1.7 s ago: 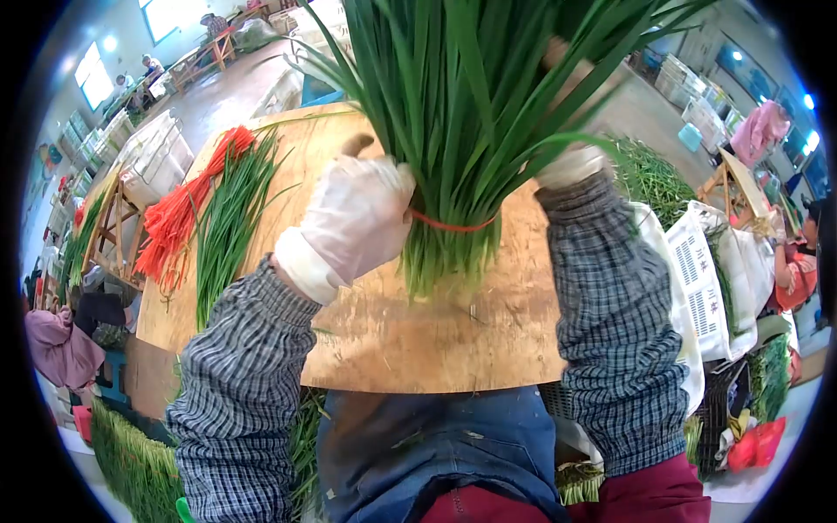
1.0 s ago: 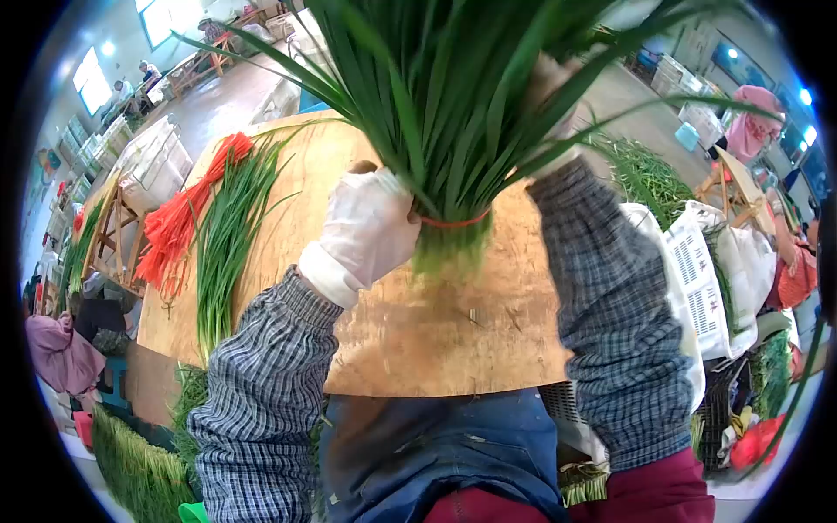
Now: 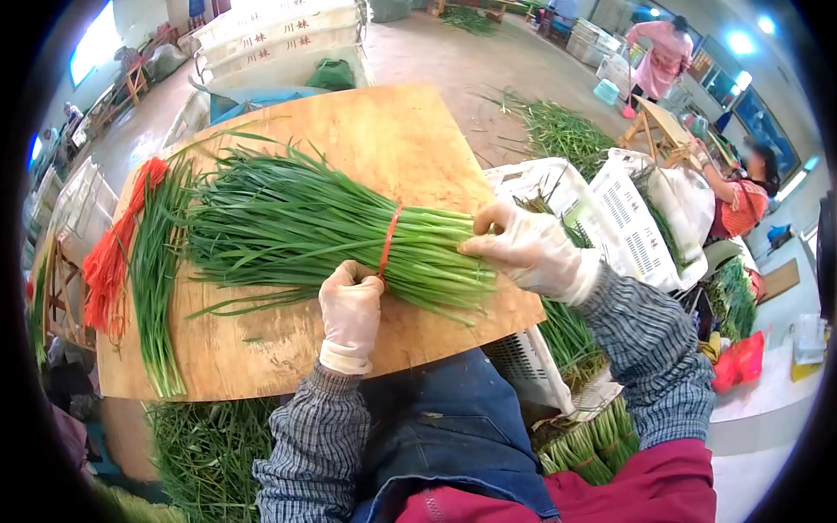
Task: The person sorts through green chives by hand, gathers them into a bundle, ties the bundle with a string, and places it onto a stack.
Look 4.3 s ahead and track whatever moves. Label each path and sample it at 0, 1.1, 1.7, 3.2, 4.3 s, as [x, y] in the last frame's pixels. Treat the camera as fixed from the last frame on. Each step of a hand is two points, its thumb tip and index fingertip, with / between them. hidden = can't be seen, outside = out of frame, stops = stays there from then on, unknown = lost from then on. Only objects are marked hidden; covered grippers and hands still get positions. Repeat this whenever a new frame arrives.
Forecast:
large chive bundle tied with red string: [333, 238] [343, 242] [348, 245] [336, 237] [357, 225]
right hand: [503, 254]/[475, 243] [482, 235]/[484, 232] [511, 226]/[499, 230] [385, 279]/[400, 207] [393, 256]/[414, 205]

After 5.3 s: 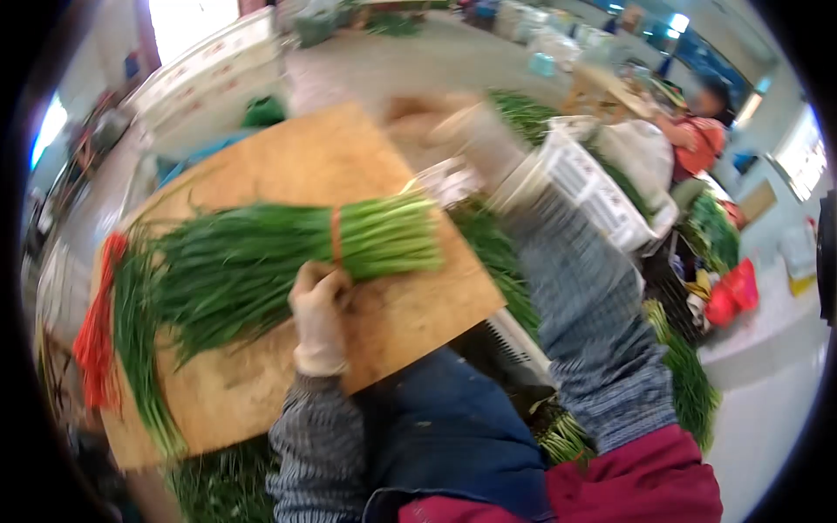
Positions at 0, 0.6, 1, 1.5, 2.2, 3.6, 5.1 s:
large chive bundle tied with red string: [288, 255] [274, 265] [283, 261] [272, 265] [260, 275] [274, 285] [276, 292]
left hand: [338, 274]/[336, 281] [331, 288]/[334, 292] [324, 273]/[328, 274] [324, 295]/[314, 290] [314, 288]/[324, 301] [317, 243]/[307, 227] [354, 260]/[339, 234]
right hand: [395, 149]/[388, 137] [351, 253]/[335, 200] [345, 251]/[341, 213] [343, 254]/[338, 219] [345, 265]/[334, 207] [390, 233]/[395, 227] [511, 183]/[504, 185]

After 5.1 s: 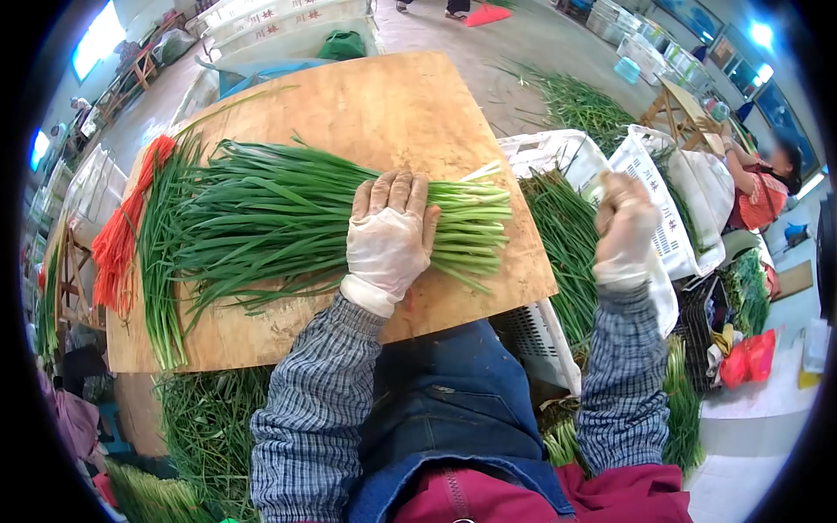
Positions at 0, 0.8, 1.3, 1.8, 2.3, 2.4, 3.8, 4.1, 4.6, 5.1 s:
large chive bundle tied with red string: [337, 220] [356, 222] [377, 215] [383, 198] [387, 192] [401, 198] [529, 83] [624, 238] [662, 372] [657, 433]
left hand: [432, 206]/[422, 175] [426, 217]/[423, 178] [432, 235]/[428, 174] [408, 243]/[436, 159] [413, 234]/[444, 157] [415, 233]/[443, 157] [657, 149]/[635, 81] [702, 228]/[686, 202] [601, 393]/[614, 360] [540, 322]/[557, 293]
right hand: [606, 174]/[598, 174] [561, 201]/[565, 185] [491, 201]/[486, 197] [552, 240]/[548, 225] [596, 235]/[594, 234] [611, 238]/[609, 233] [657, 270]/[589, 157] [695, 323]/[666, 251] [683, 385]/[682, 367] [663, 444]/[662, 434]

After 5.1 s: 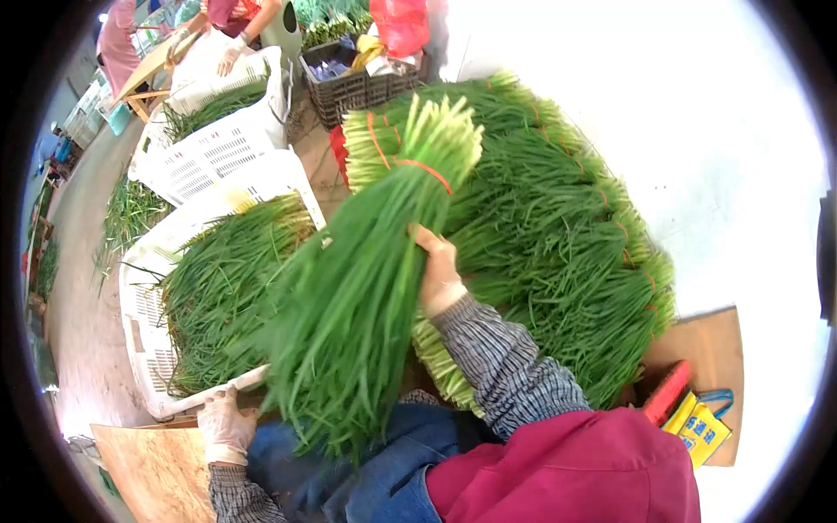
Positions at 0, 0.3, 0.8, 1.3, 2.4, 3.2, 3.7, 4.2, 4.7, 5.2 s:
large chive bundle tied with red string: [373, 275] [381, 291] [379, 282] [413, 200] [419, 93] hidden hidden hidden hidden hidden
left hand: [251, 413]/[224, 388] [243, 411]/[223, 394] [240, 407]/[226, 392] [240, 411]/[229, 397] [236, 460]/[218, 434] outside outside unknown
right hand: [415, 227]/[404, 220] [430, 247]/[422, 243] [434, 240]/[431, 239] [471, 153]/[469, 159] [372, 204]/[377, 182] outside unknown

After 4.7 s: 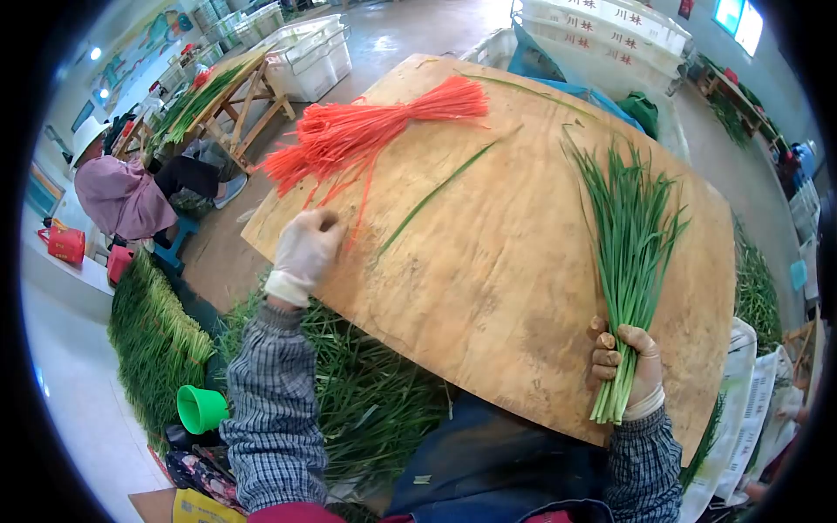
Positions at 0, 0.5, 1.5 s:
left hand: [351, 226]/[343, 225] [304, 374]/[301, 370] [279, 313]/[282, 304]

